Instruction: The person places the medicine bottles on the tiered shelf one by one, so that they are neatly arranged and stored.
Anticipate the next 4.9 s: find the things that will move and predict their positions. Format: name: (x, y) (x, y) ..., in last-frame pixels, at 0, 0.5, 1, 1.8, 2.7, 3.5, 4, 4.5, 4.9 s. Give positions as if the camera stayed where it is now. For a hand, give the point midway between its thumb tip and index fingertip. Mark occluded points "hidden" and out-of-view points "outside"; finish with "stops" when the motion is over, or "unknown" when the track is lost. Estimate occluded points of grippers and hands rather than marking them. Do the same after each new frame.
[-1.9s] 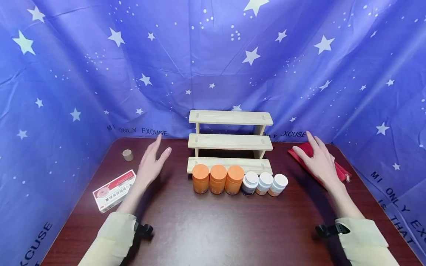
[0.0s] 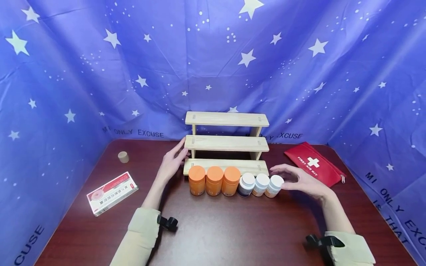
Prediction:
small white bottle with orange label: (274, 186) (275, 186) (275, 186) (282, 171) (260, 125) (232, 101) (217, 103) (212, 108) (210, 108)
right hand: (280, 179) (279, 183) (280, 184) (288, 169) (265, 119) (234, 93) (218, 95) (212, 100) (210, 101)

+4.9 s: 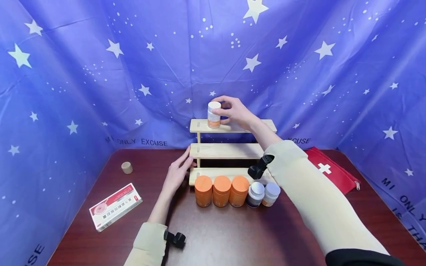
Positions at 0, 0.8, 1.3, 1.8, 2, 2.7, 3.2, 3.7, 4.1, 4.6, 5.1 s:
right hand: (214, 107) (223, 114) (240, 125) (263, 150) (268, 157) (278, 175) (279, 187) (278, 193) (276, 193) (274, 193) (278, 190)

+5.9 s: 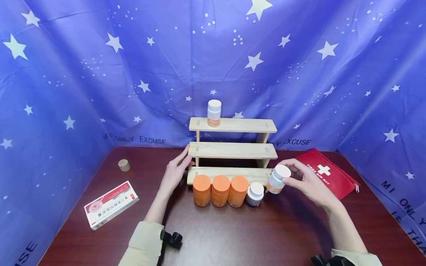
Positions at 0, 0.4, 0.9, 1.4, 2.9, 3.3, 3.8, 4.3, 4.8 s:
small white bottle with orange label: (278, 179) (272, 159) (261, 133) (250, 117) (236, 113) stops
right hand: (284, 174) (277, 153) (265, 125) (253, 108) (238, 105) (238, 106) (240, 108) (253, 115) (264, 130)

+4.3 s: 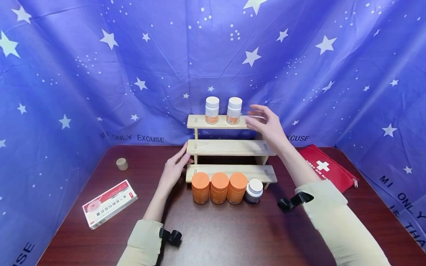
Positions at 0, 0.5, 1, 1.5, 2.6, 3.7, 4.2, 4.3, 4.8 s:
white bottle with dark blue label: (254, 191) (254, 191) (254, 191) (254, 191) (254, 192) (254, 192) (255, 191) (256, 189) (262, 182)
right hand: (251, 112) (263, 127) (267, 150) (263, 163) (259, 185) (257, 189) (260, 186) (261, 185) (267, 174)

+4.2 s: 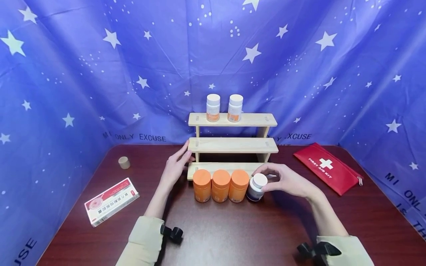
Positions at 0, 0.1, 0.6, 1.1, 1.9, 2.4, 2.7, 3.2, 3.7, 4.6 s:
white bottle with dark blue label: (257, 188) (258, 186) (264, 178) (268, 167) (265, 148) (266, 129) (265, 116) (262, 107) (258, 108) (257, 108)
right hand: (261, 183) (263, 182) (269, 171) (273, 159) (271, 139) (272, 118) (271, 104) (268, 95) (262, 96) (262, 97)

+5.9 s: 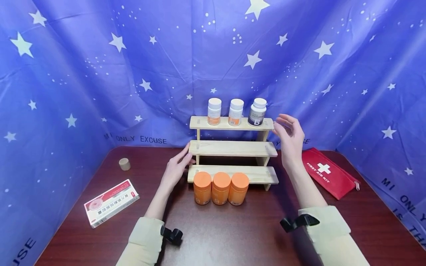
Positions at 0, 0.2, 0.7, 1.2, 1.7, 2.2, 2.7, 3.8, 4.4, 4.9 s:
orange bottle with orange lid: (238, 188) (238, 188) (238, 188) (238, 188) (238, 188) (238, 189) (238, 189) (241, 190) (246, 182) (250, 172)
right hand: (281, 118) (281, 125) (271, 146) (260, 155) (247, 168) (240, 180) (239, 184) (244, 185) (248, 176) (255, 167)

